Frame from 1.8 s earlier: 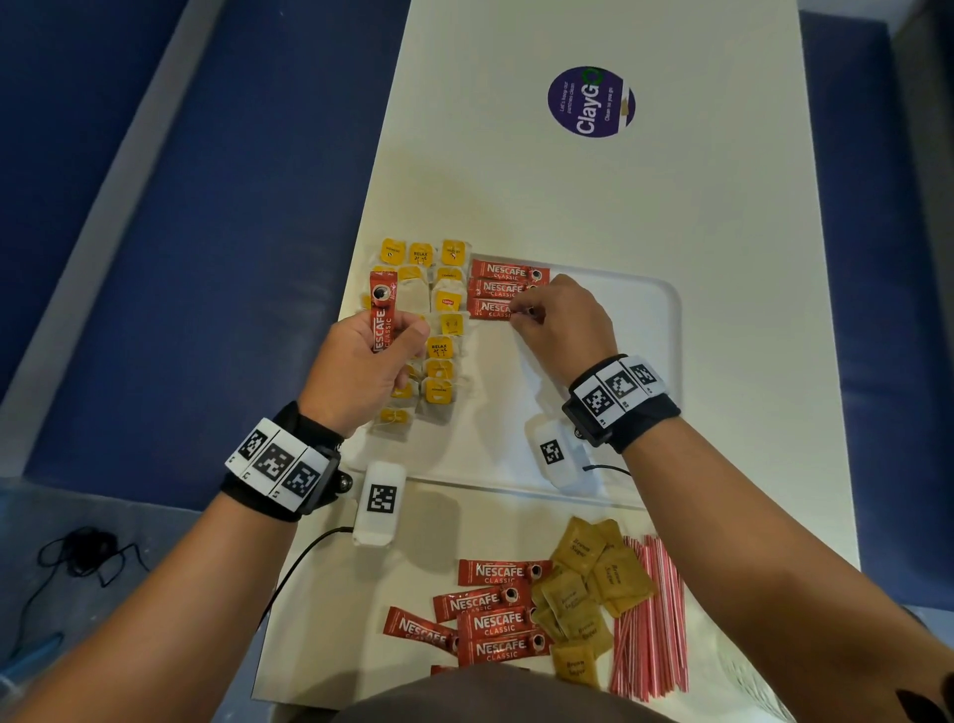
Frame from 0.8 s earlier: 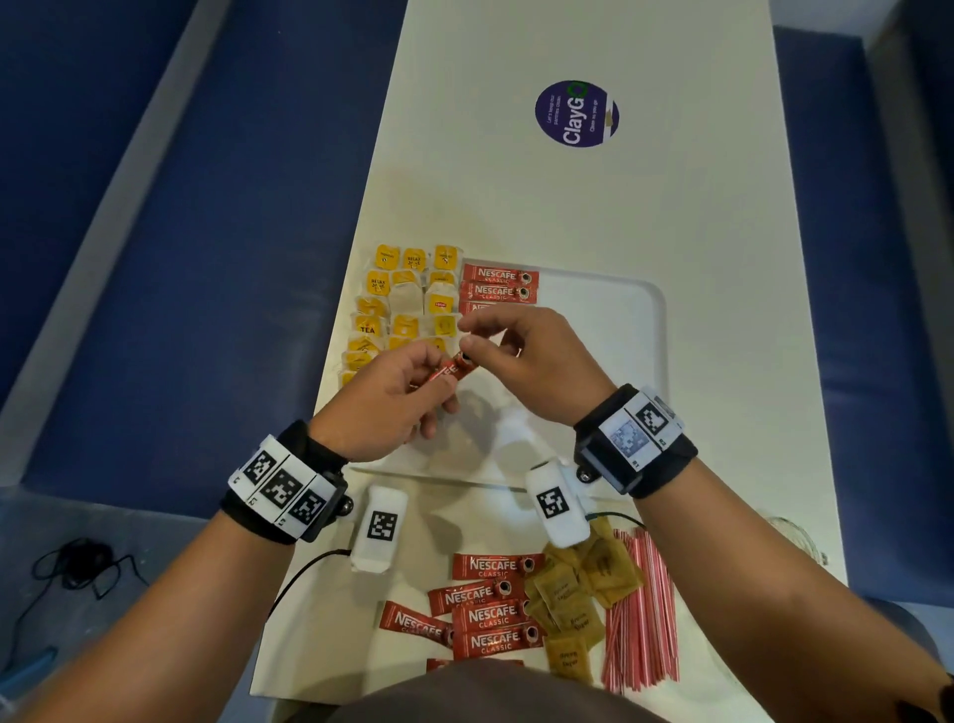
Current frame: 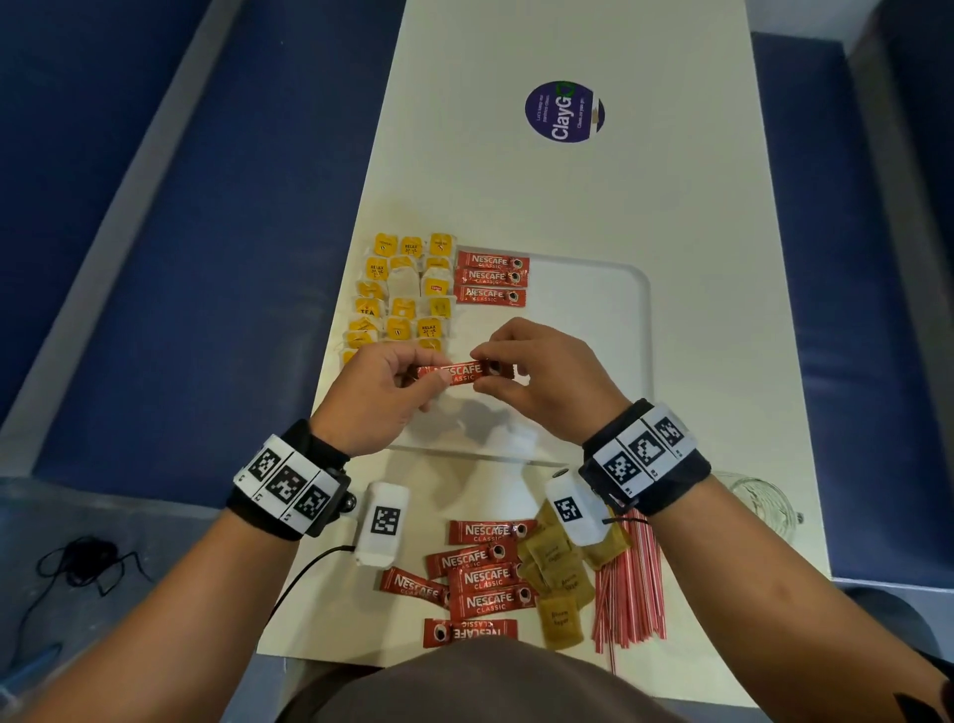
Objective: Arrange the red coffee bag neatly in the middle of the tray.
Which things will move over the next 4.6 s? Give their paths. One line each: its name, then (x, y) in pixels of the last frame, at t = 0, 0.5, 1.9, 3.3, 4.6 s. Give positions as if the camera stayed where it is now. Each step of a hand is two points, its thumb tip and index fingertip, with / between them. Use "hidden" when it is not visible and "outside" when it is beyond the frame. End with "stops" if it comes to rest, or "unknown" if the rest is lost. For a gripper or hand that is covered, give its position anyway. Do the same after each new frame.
red Nescafe coffee sachet: (464, 371) (468, 349) (485, 314) stops
red Nescafe coffee sachet: (492, 531) (492, 531) (482, 489) (453, 430) (494, 331)
left hand: (447, 371)/(454, 365) (428, 361)/(424, 353) (465, 495)/(469, 485) (440, 436)/(444, 441) (478, 555)/(473, 525)
right hand: (477, 378)/(471, 360) (489, 357)/(487, 347) (499, 318)/(503, 319) (483, 453)/(469, 424) (523, 318)/(526, 334)

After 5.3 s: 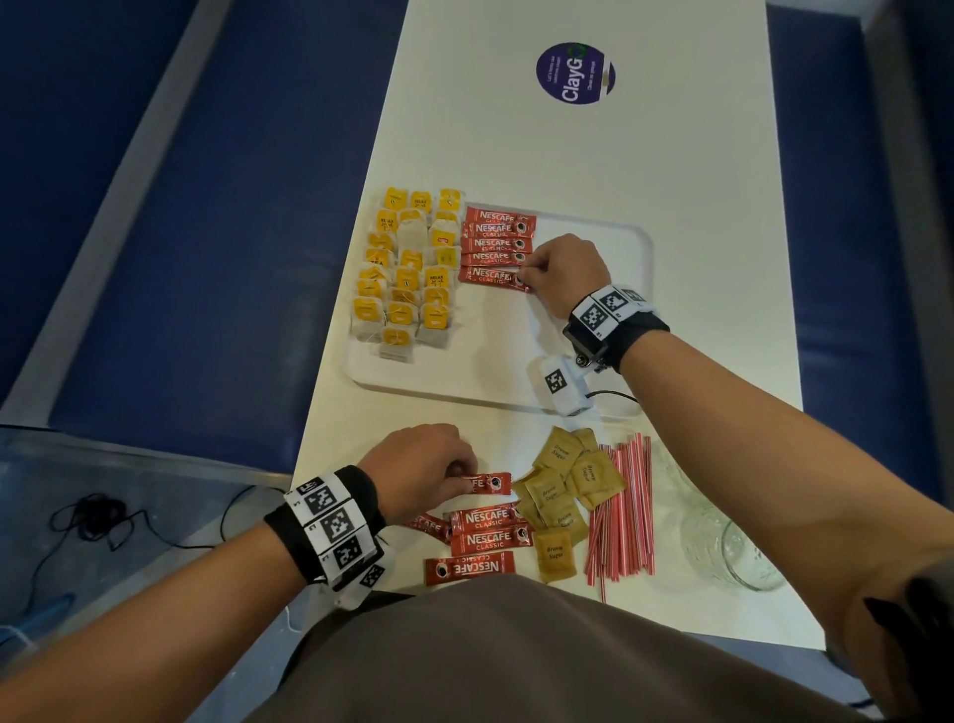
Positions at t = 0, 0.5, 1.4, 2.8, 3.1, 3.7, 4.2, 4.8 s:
red Nescafe coffee sachet: (473, 484) (470, 484) (472, 429) (490, 290) stops
red Nescafe coffee sachet: (487, 517) (487, 517) (487, 517) (486, 517) (482, 509) (485, 493) (455, 449) (495, 321)
left hand: (476, 481)/(476, 471) (469, 486)/(466, 476) (470, 443)/(463, 437) (471, 521)/(463, 507) (467, 511)/(464, 496) (457, 498)/(457, 494) (428, 456)/(426, 450) (403, 494)/(408, 477)
right hand: (524, 274)/(523, 284) (519, 265)/(528, 281) (497, 406)/(492, 411) (526, 286)/(521, 298) (533, 284)/(529, 303) (485, 372)/(482, 369) (486, 435)/(480, 437) (527, 323)/(524, 324)

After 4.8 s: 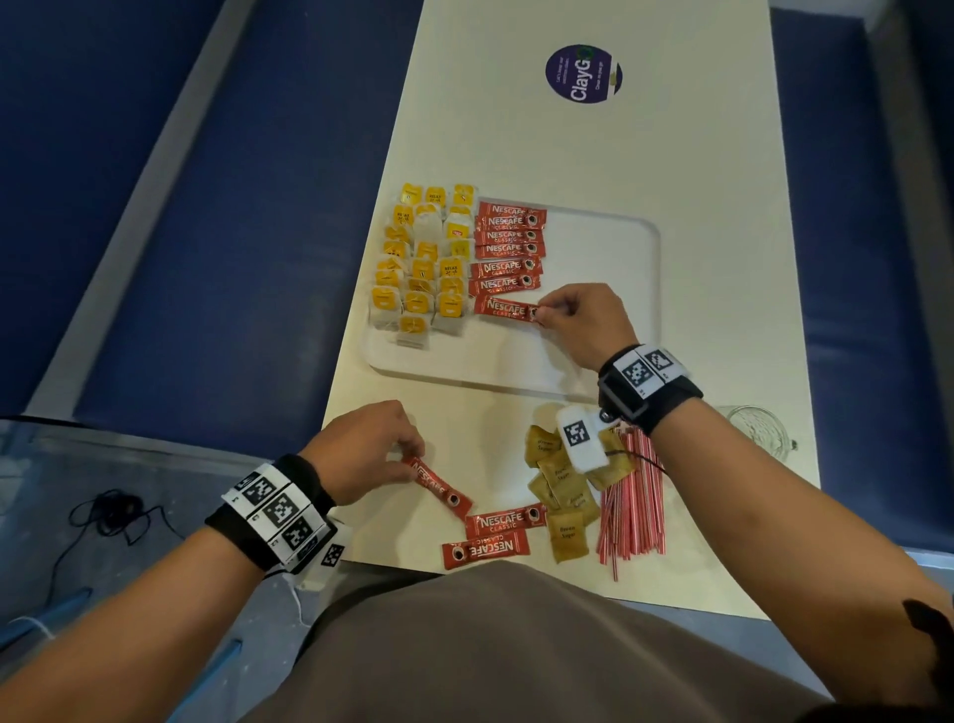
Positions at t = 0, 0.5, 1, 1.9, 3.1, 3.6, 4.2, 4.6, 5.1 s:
red Nescafe coffee sachet: (508, 309) (504, 300) (500, 301) (494, 294) (506, 292) stops
red Nescafe coffee sachet: (438, 486) (448, 461) (471, 383) (477, 376) (516, 307) (507, 302) stops
left hand: (420, 474)/(425, 458) (421, 453)/(422, 451) (438, 390)/(436, 388) (444, 382)/(442, 381) (465, 281)/(464, 278) (483, 293)/(479, 282) (491, 294)/(490, 282) (488, 284)/(493, 280) (502, 293)/(487, 275)
right hand: (538, 310)/(536, 312) (533, 295)/(538, 295) (505, 294)/(497, 276) (497, 285)/(489, 272) (550, 309)/(541, 313) (529, 300)/(538, 296) (525, 300)/(519, 283) (525, 294)/(520, 278) (525, 283)/(526, 279)

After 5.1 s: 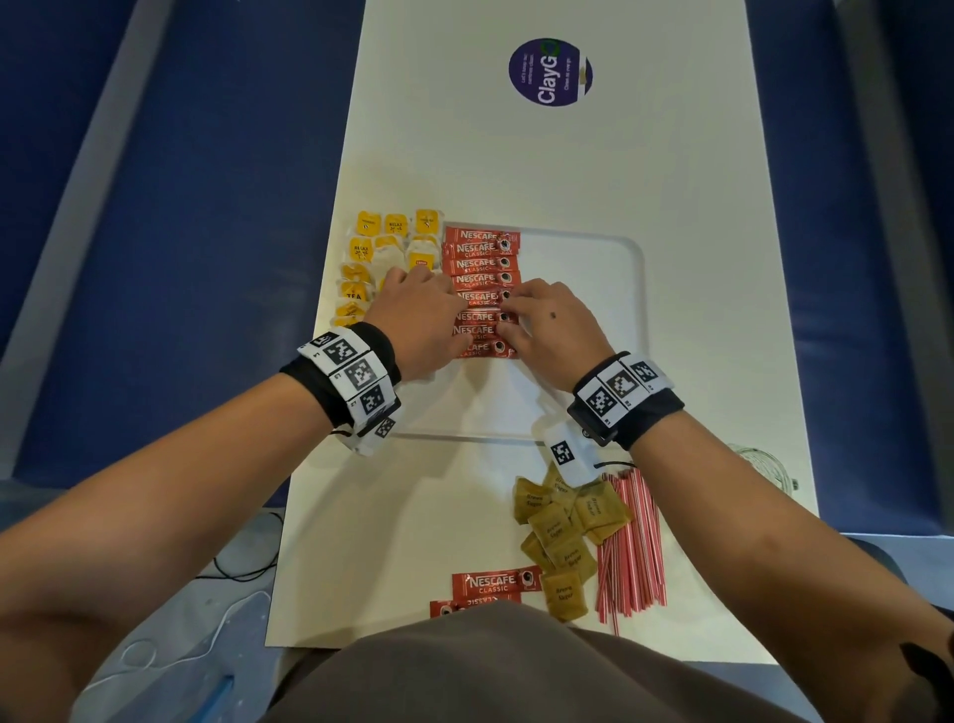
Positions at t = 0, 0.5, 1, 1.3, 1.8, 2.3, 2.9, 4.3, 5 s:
red Nescafe coffee sachet: (496, 581) (496, 581) (496, 581) (496, 581) (496, 581) (496, 581) (486, 577) (480, 453) (474, 404)
red Nescafe coffee sachet: (471, 605) (471, 605) (471, 605) (471, 605) (471, 605) (471, 605) (475, 587) (421, 425) (429, 377)
left hand: (477, 333)/(460, 311) (474, 326)/(460, 297) (484, 328)/(457, 289) (486, 323)/(458, 280) (463, 332)/(466, 302) (471, 537)/(473, 493) (480, 616)/(471, 566) (435, 442)/(444, 440) (438, 393)/(448, 394)
right hand: (502, 320)/(503, 311) (504, 309)/(507, 292) (498, 305)/(503, 283) (494, 299)/(501, 277) (501, 331)/(498, 311) (509, 541)/(500, 501) (503, 590)/(517, 569) (508, 456)/(502, 456) (508, 396)/(505, 391)

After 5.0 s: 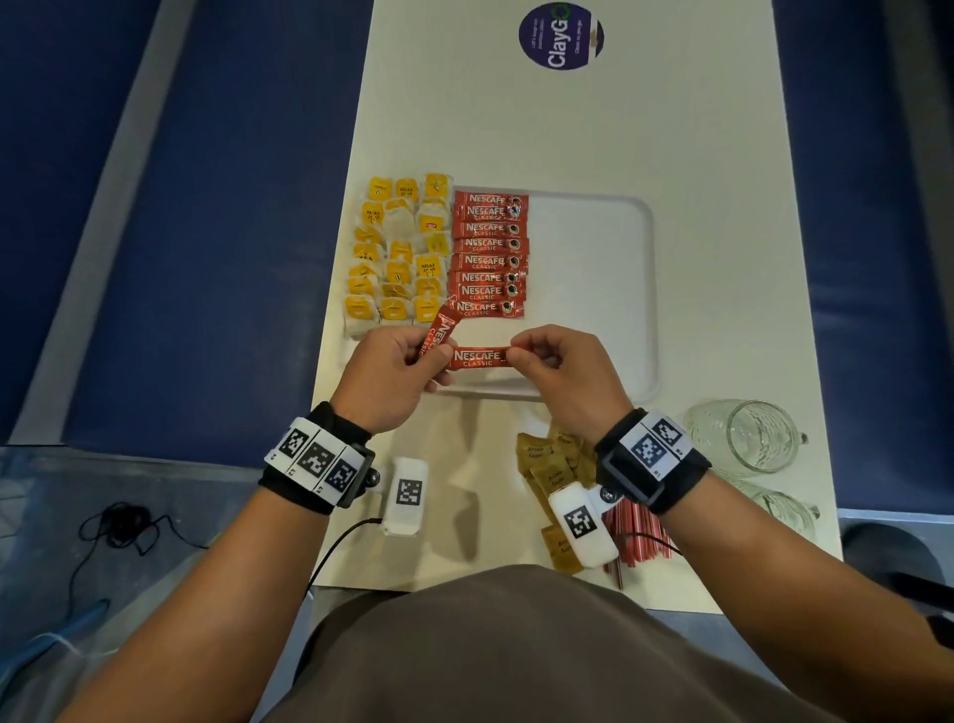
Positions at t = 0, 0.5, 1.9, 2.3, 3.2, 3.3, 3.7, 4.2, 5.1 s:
red Nescafe coffee sachet: (480, 356) (484, 329) stops
red Nescafe coffee sachet: (438, 335) (401, 321) (420, 342) (421, 343) (462, 375) (462, 370) (471, 344) (485, 347) (485, 342)
left hand: (445, 346)/(455, 347) (414, 320)/(424, 332) (431, 345)/(439, 356) (433, 347)/(443, 356) (474, 363)/(481, 372) (470, 358)/(477, 368) (458, 344)/(460, 340) (454, 346)/(450, 337) (453, 335)/(457, 326)
right hand: (513, 349)/(511, 345) (522, 319)/(516, 322) (491, 319)/(486, 302) (489, 319)/(483, 306) (489, 343)/(476, 336) (488, 338)/(479, 328) (494, 354)/(488, 354) (517, 341)/(521, 337) (513, 339)/(509, 324)

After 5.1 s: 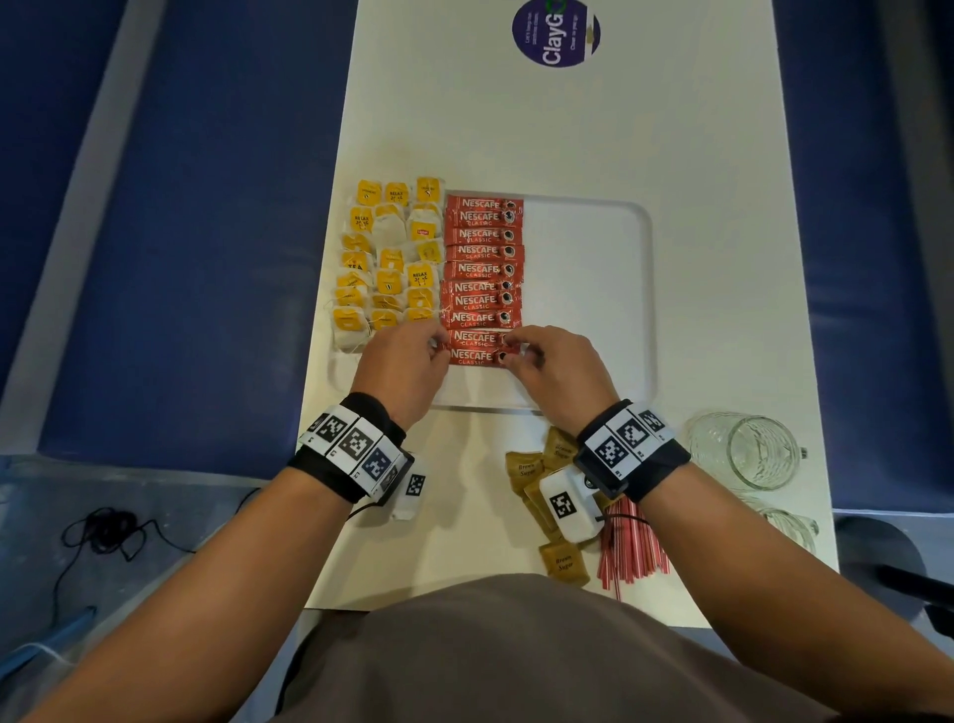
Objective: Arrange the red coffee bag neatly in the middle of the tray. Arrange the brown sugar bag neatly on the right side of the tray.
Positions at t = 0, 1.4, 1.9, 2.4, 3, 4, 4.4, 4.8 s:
brown sugar packet: (560, 446) (566, 450) (561, 452) (559, 443) (562, 385) (551, 217) (544, 218) (540, 218)
brown sugar packet: (523, 471) (527, 469) (518, 462) (512, 445) (510, 400) (497, 246) (495, 237) (502, 236)
left hand: (446, 347)/(451, 337) (528, 482)/(533, 446) (522, 472)/(520, 454) (508, 453)/(518, 442) (510, 392)/(511, 373) (488, 251)/(496, 231) (484, 236)/(492, 229) (489, 234)/(491, 222)
right hand: (509, 351)/(504, 336) (556, 465)/(566, 437) (556, 463)/(567, 439) (557, 446)/(562, 444) (565, 388)/(558, 400) (561, 219)/(553, 240) (557, 218)/(553, 247) (547, 219)/(554, 252)

